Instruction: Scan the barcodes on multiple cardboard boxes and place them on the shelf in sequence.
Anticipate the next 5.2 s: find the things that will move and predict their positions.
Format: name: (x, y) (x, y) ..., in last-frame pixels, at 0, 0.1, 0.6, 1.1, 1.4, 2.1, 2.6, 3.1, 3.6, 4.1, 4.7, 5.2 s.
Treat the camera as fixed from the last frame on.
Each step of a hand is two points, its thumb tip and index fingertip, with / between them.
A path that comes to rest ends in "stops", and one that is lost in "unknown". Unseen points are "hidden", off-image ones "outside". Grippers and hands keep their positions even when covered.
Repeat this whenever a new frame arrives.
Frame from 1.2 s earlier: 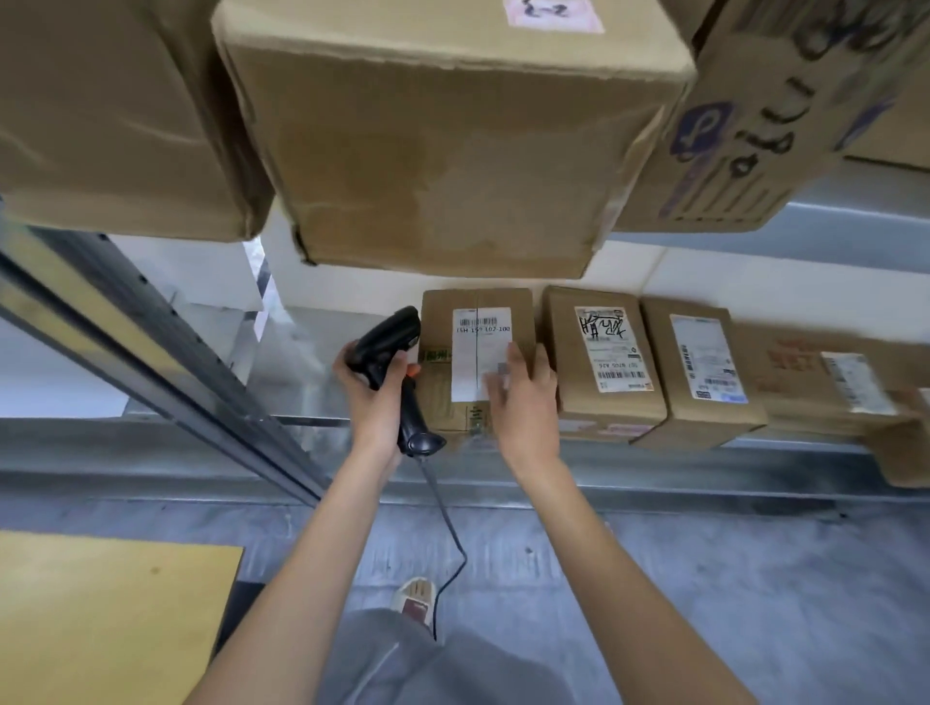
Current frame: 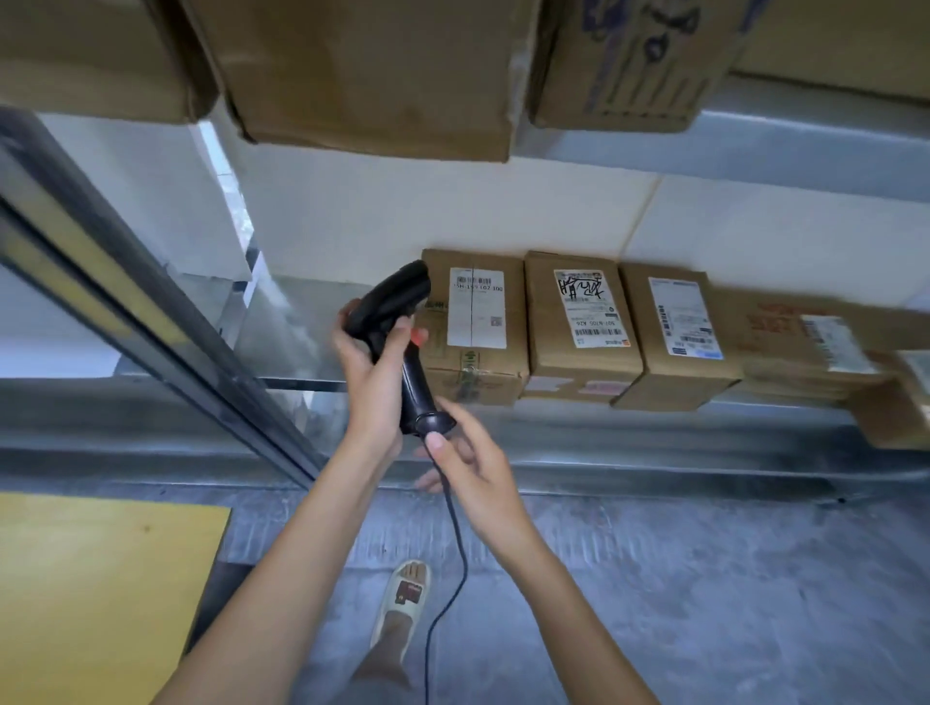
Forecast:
black corded barcode scanner: (403, 346) (449, 381) (891, 665) outside outside outside outside (915, 542) (866, 492) (822, 455) (785, 435) (823, 439)
left hand: (405, 321)/(371, 304) (449, 352)/(420, 332) (874, 598)/(855, 555) outside outside outside outside (897, 536)/(865, 520) (856, 496)/(826, 478) (810, 463)/(793, 442) (774, 453)/(769, 421) (819, 451)/(803, 426)
right hand: (430, 434)/(432, 398) (467, 486)/(469, 443) outside outside outside outside outside (926, 581)/(915, 561) (876, 529)/(863, 513) (825, 488)/(822, 475) (791, 470)/(775, 454) (824, 467)/(814, 451)

